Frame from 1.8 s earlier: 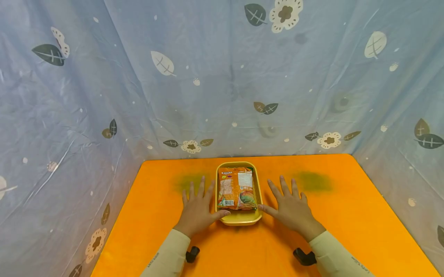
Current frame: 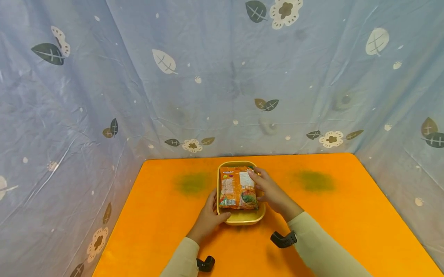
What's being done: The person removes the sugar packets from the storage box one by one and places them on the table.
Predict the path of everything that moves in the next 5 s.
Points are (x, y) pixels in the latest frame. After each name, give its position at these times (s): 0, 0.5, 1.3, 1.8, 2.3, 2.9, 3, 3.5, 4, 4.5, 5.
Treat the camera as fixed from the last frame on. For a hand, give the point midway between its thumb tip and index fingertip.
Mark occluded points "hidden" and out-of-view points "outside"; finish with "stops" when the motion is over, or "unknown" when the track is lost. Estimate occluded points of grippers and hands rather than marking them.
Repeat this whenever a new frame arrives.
orange candy packet: (239, 189) (238, 188) (237, 189) (237, 188) (238, 186) (242, 182) (243, 181) (251, 177) (259, 176) (270, 175) (280, 176)
right hand: (253, 170) (249, 172) (239, 183) (241, 182) (242, 180) (249, 175) (250, 174) (259, 171) (268, 170) (281, 169) (292, 169)

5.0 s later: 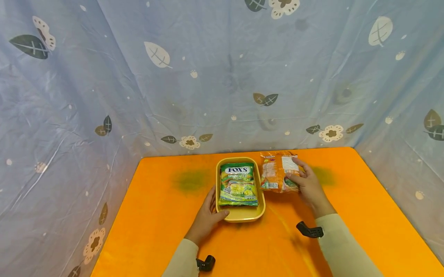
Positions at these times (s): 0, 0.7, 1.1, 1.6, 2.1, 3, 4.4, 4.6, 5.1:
orange candy packet: (280, 173) (283, 179) (282, 180) stops
right hand: (292, 165) (294, 172) (291, 173) (291, 175) (297, 175) (322, 175) (267, 168) (260, 170) (248, 174)

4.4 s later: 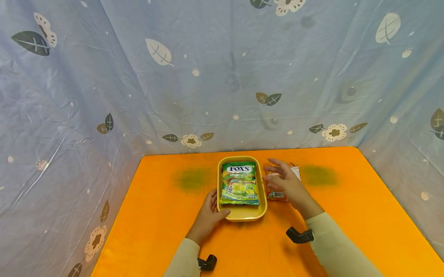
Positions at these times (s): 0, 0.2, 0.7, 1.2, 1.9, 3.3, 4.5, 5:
right hand: (269, 167) (262, 170) (250, 173) (248, 172) (243, 174) (242, 176) (245, 175) (247, 173)

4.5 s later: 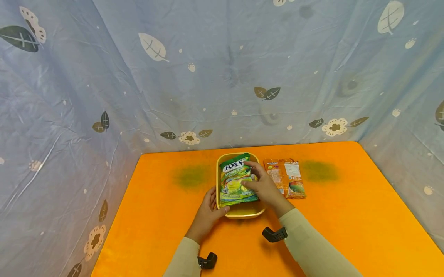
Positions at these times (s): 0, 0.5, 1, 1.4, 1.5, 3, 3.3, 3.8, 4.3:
green Fox's candy packet: (238, 179) (238, 177) (241, 175) (251, 170) (253, 170) (282, 173) (291, 173) (302, 173) (311, 174)
right hand: (244, 172) (246, 170) (251, 167) (261, 163) (264, 164) (295, 166) (305, 166) (316, 165) (327, 167)

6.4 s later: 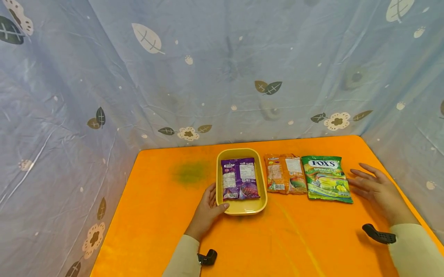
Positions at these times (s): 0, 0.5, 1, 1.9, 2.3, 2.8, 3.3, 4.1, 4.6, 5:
right hand: (365, 171) (365, 168) (352, 163) (315, 161) (295, 164) (275, 167) (253, 174) (242, 171) stops

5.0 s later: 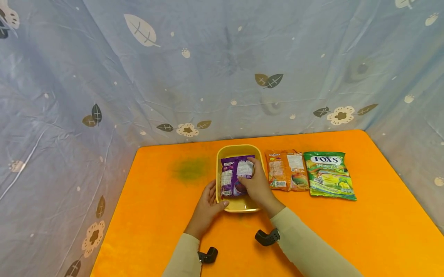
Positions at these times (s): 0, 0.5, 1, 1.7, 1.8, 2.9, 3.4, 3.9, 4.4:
purple candy packet: (239, 176) (238, 174) (237, 172) (236, 168) (236, 166) (255, 169) (268, 179) (283, 186) (298, 195)
right hand: (245, 168) (243, 169) (243, 167) (246, 163) (247, 161) (268, 164) (281, 174) (297, 181) (313, 190)

